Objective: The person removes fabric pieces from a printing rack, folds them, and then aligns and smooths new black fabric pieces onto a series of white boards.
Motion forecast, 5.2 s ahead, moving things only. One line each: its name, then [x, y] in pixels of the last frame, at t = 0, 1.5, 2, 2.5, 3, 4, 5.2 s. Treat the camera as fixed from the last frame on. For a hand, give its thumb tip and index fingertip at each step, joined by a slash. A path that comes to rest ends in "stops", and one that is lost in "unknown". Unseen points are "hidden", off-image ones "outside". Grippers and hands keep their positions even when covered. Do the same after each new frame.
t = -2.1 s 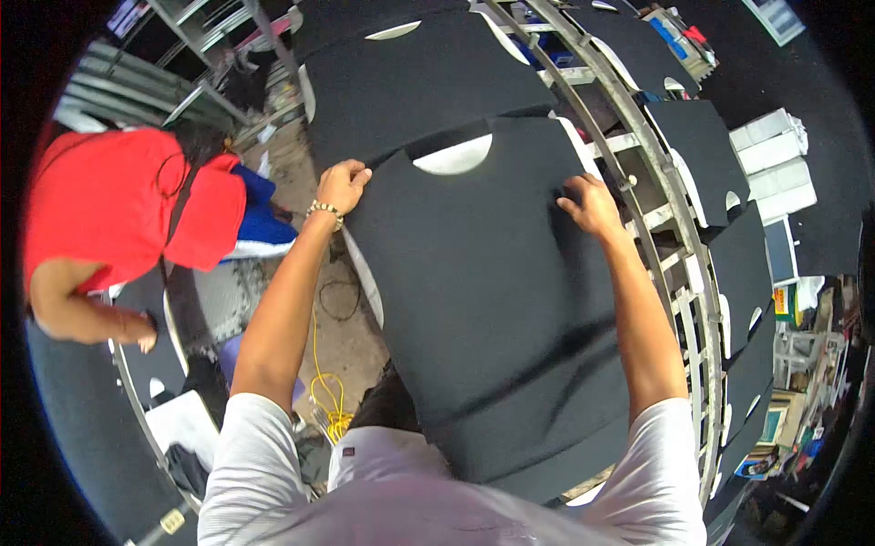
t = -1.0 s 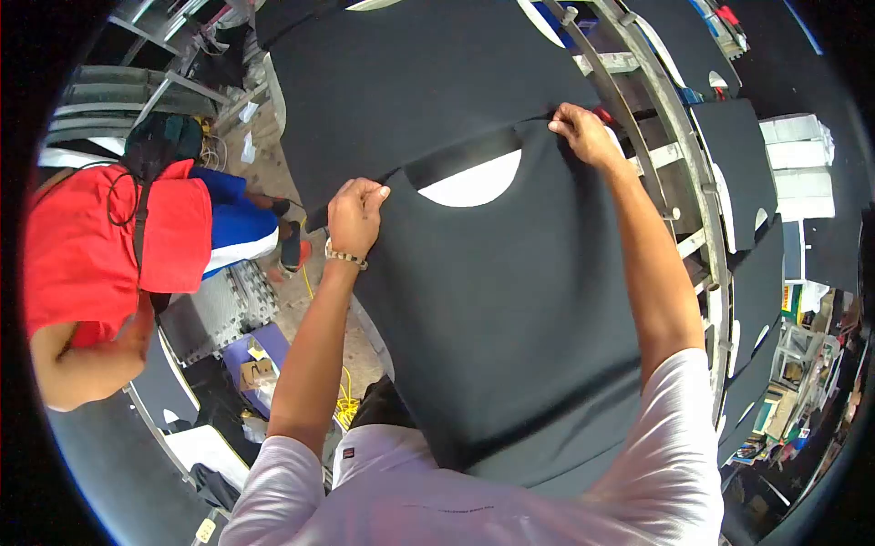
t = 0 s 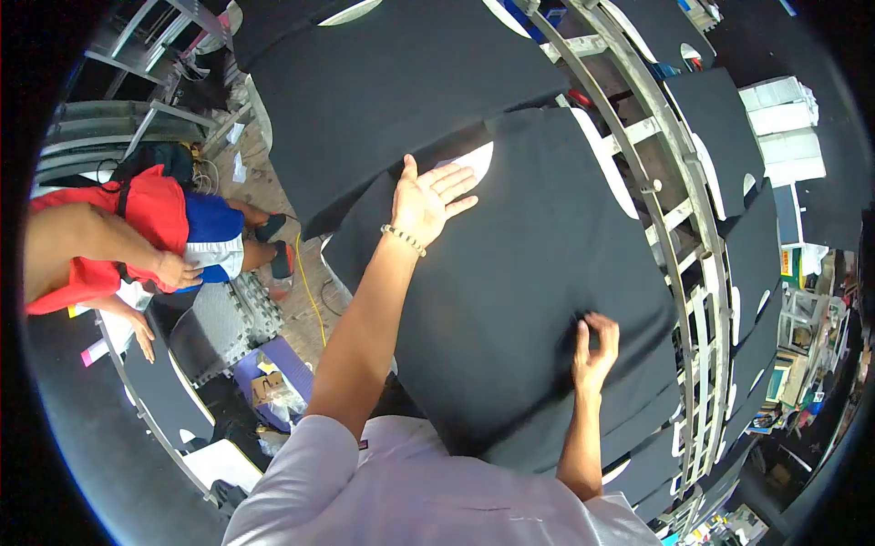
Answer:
black fabric shirt panel: [513, 280] [515, 335] [503, 312] [507, 304] [530, 318] [524, 352] [537, 292]
left hand: [407, 152]/[460, 161] [359, 193]/[346, 201] [362, 189]/[354, 200] [345, 331]/[361, 343] [427, 409]/[424, 415] [440, 413]/[436, 418] [543, 127]/[522, 114]
right hand: [585, 319]/[589, 316] [549, 163]/[556, 132] [507, 111]/[517, 105] [651, 253]/[656, 246] [658, 265]/[668, 265] [644, 298]/[650, 293] [579, 365]/[595, 349]

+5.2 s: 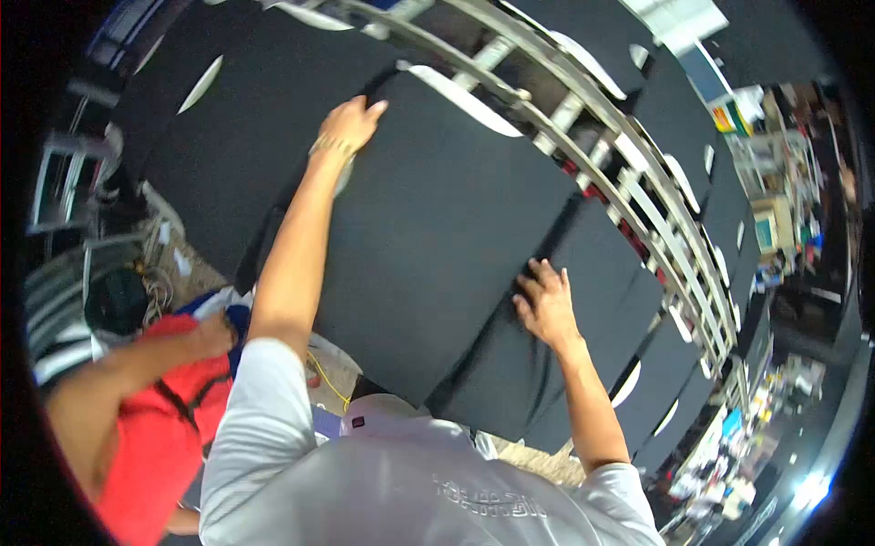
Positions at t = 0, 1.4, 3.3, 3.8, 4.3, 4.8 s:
black fabric shirt panel: [437, 246] [463, 302] [553, 475] hidden hidden hidden
left hand: [383, 101]/[364, 99] [484, 416]/[479, 411] [469, 490]/[464, 487] [530, 512]/[529, 509] [564, 513]/[563, 508] outside
right hand: [524, 294]/[533, 273] [600, 217]/[594, 202] [475, 499]/[473, 497] [519, 543]/[515, 543] outside outside

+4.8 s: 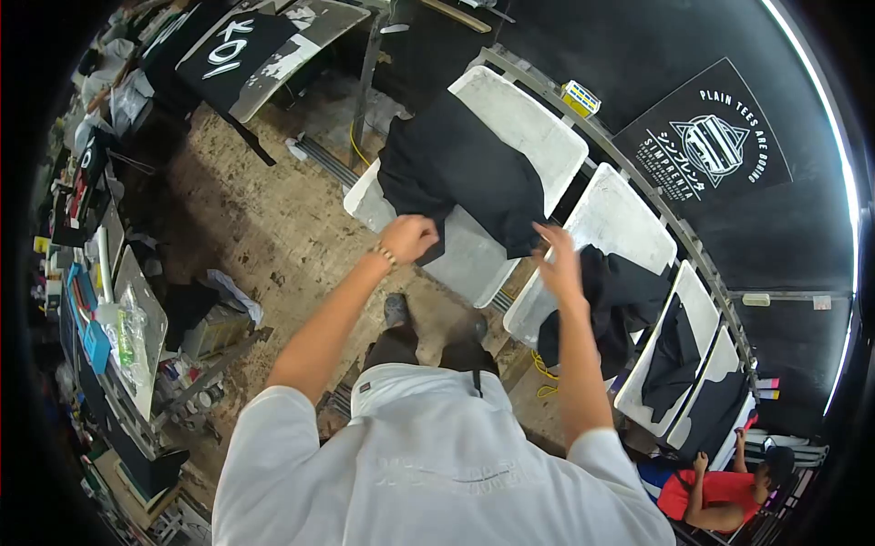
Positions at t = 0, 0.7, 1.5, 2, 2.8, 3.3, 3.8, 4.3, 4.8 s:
black fabric shirt panel: [458, 171] [537, 117] [537, 73] [549, 70] [471, 31] [589, 84] [626, 176] [537, 192] [538, 247]
left hand: [436, 236]/[432, 230] [623, 65]/[614, 57] [589, 23]/outside unknown
right hand: [538, 251]/[538, 224] [741, 64]/[724, 60] unknown

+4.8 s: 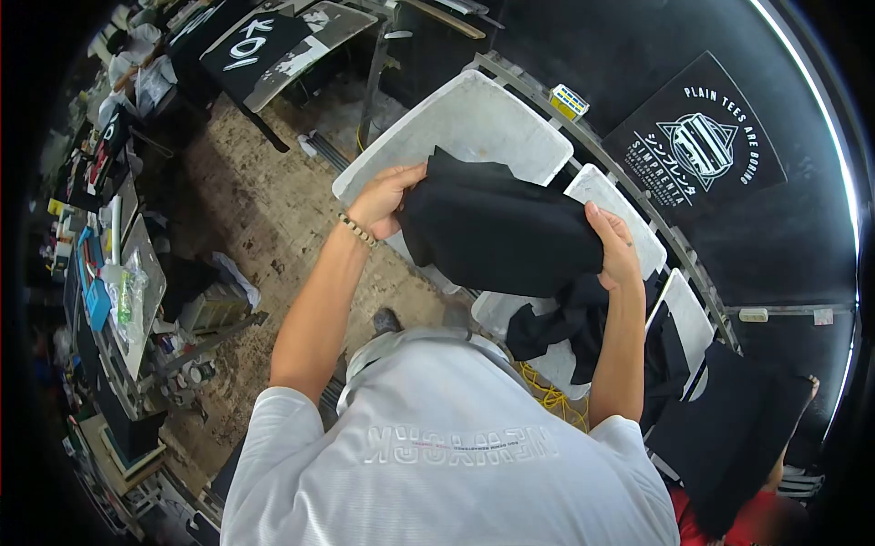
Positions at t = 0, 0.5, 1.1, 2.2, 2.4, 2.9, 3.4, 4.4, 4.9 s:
black fabric shirt panel: [499, 229] [492, 240] [506, 275] [490, 250] [496, 249] [510, 249] [530, 220] [543, 268] [523, 200]
left hand: [428, 160]/[444, 169] [488, 310]/[494, 305] [487, 373]/[496, 372] [466, 296]/[466, 289] [467, 291]/[471, 289] [486, 272]/[485, 279] [584, 312]/[603, 301] [487, 272]/[510, 270] [435, 92]/[431, 94]
right hand: [591, 203]/[573, 214] [580, 289]/[585, 274] [574, 318]/[582, 319] [553, 304]/[556, 305] [566, 302]/[567, 307] [574, 297]/[578, 307] [608, 298]/[598, 295] [655, 382]/[645, 371] [725, 375]/[711, 364]

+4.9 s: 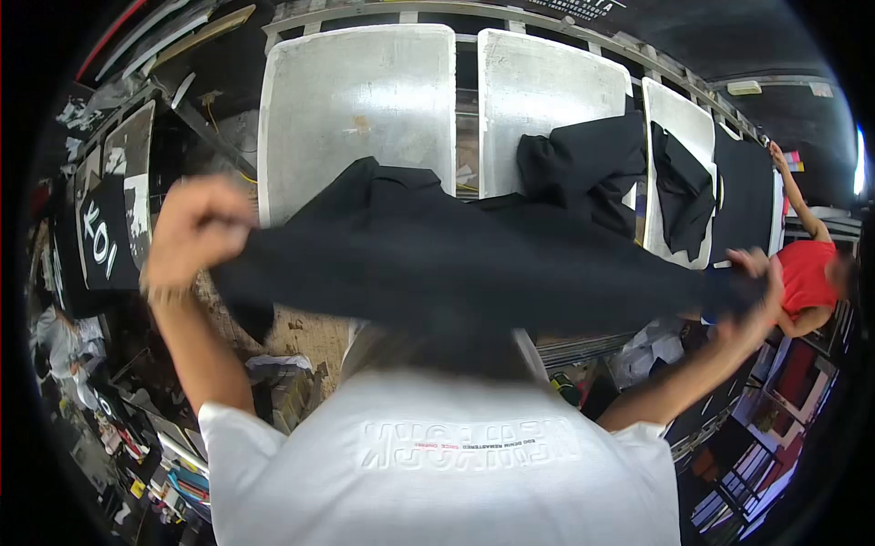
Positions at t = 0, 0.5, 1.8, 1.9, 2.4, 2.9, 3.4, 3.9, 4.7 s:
black fabric shirt panel: [465, 259] [453, 193] [425, 229] [422, 230] [398, 215] [419, 253] [464, 277] [473, 289] [477, 336]
left hand: [240, 228]/[241, 220] [341, 124]/[339, 127] [306, 245]/[308, 235] [305, 246]/[307, 236] [439, 275]/[427, 223] [438, 288]/[425, 279] [470, 332]/[465, 321] [504, 384]/[511, 381] [393, 492]/[389, 501]
right hand: [773, 263]/[754, 246] [603, 166]/[605, 159] [583, 272]/[596, 252] [582, 274]/[593, 254] [503, 252]/[497, 237] [481, 276]/[460, 232] [502, 276]/[483, 267] [539, 269]/[531, 267] [537, 311]/[535, 290]

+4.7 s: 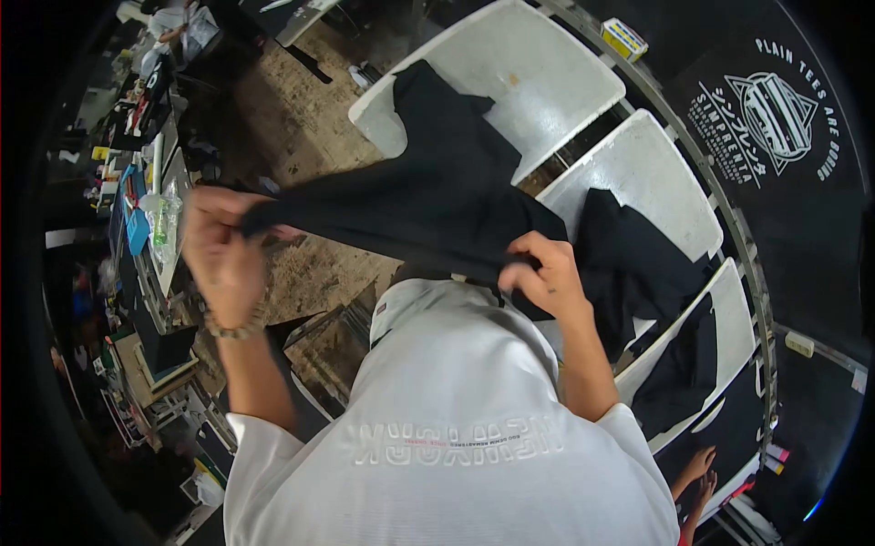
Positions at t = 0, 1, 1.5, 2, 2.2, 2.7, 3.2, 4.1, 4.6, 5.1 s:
black fabric shirt panel: [444, 191] outside [492, 180] [474, 163] [484, 169] [508, 189] [512, 187] [547, 37] [315, 124] [201, 102]

